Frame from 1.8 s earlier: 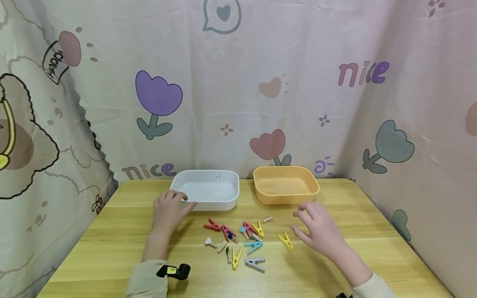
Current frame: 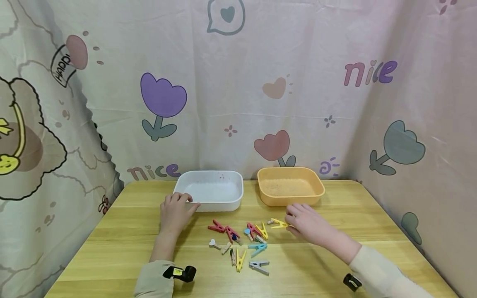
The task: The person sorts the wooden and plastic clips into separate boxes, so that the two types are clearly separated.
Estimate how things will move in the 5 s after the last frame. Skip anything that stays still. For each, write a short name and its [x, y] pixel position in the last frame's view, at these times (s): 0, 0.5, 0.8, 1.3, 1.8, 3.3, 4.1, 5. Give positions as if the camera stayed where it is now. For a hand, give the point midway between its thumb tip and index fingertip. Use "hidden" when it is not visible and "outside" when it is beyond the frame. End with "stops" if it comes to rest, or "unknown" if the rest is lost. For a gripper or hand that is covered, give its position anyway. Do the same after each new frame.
yellow plastic clip: [279, 224] [263, 200] [251, 190] [238, 180] [231, 173] [226, 189] stops
right hand: [285, 230] [267, 204] [254, 193] [239, 183] [231, 178] [240, 189] [255, 211] [263, 240]

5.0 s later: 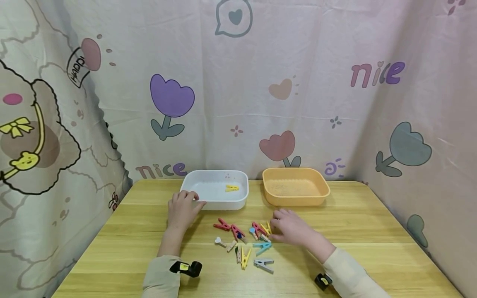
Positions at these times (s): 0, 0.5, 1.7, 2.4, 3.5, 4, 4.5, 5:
yellow plastic clip: [267, 229] [266, 227] [264, 205] [250, 189] [227, 174] [219, 172] [221, 172] [220, 188]
right hand: [268, 238] [270, 236] [268, 209] [254, 191] [229, 177] [220, 176] stops

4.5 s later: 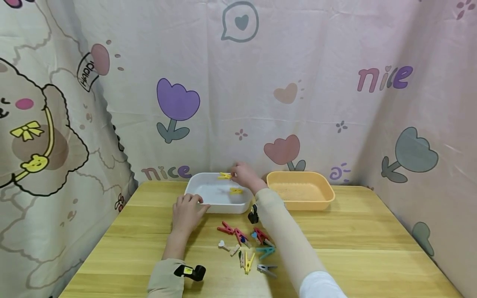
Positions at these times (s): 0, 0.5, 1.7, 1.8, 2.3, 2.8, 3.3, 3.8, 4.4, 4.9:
yellow plastic clip: [225, 175] [224, 191] stops
red plastic clip: [260, 233] [260, 233] [260, 233] [260, 233] [260, 233] [260, 233] [260, 233] [258, 235] [256, 228] [250, 212]
right hand: [226, 179] [225, 178] [235, 190] [237, 193] [250, 205] [259, 220] [262, 236] [258, 240] [256, 229] [251, 214]

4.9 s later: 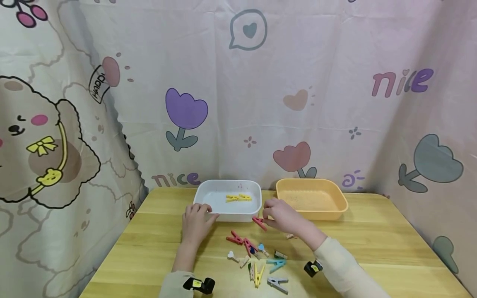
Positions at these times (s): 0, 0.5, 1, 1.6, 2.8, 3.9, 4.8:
red plastic clip: [259, 222] [248, 202] [233, 191] [221, 186] [218, 196] stops
right hand: [260, 224] [248, 204] [231, 193] [220, 189] [214, 186] [237, 203] [259, 239]

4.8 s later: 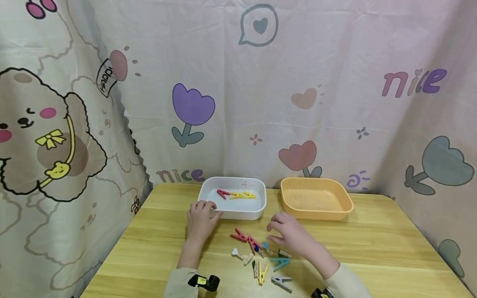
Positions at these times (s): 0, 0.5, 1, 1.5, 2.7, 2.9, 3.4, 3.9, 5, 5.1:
light blue plastic clip: [281, 262] [281, 262] [280, 263] [281, 263] [289, 246] [291, 242] [285, 234] [271, 218] [242, 190] [239, 189]
right hand: [264, 237] [277, 255] [281, 262] [282, 265] [289, 251] [291, 247] [285, 239] [271, 222] [241, 193] [239, 192]

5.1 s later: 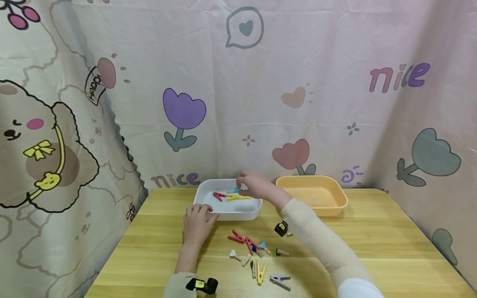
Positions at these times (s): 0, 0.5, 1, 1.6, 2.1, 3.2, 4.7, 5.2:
light blue plastic clip: [234, 190] [221, 185] [213, 185] [211, 187] [213, 201] stops
right hand: [234, 193] [219, 189] [211, 191] [210, 191] [209, 190] [231, 214] [235, 244] [235, 239]

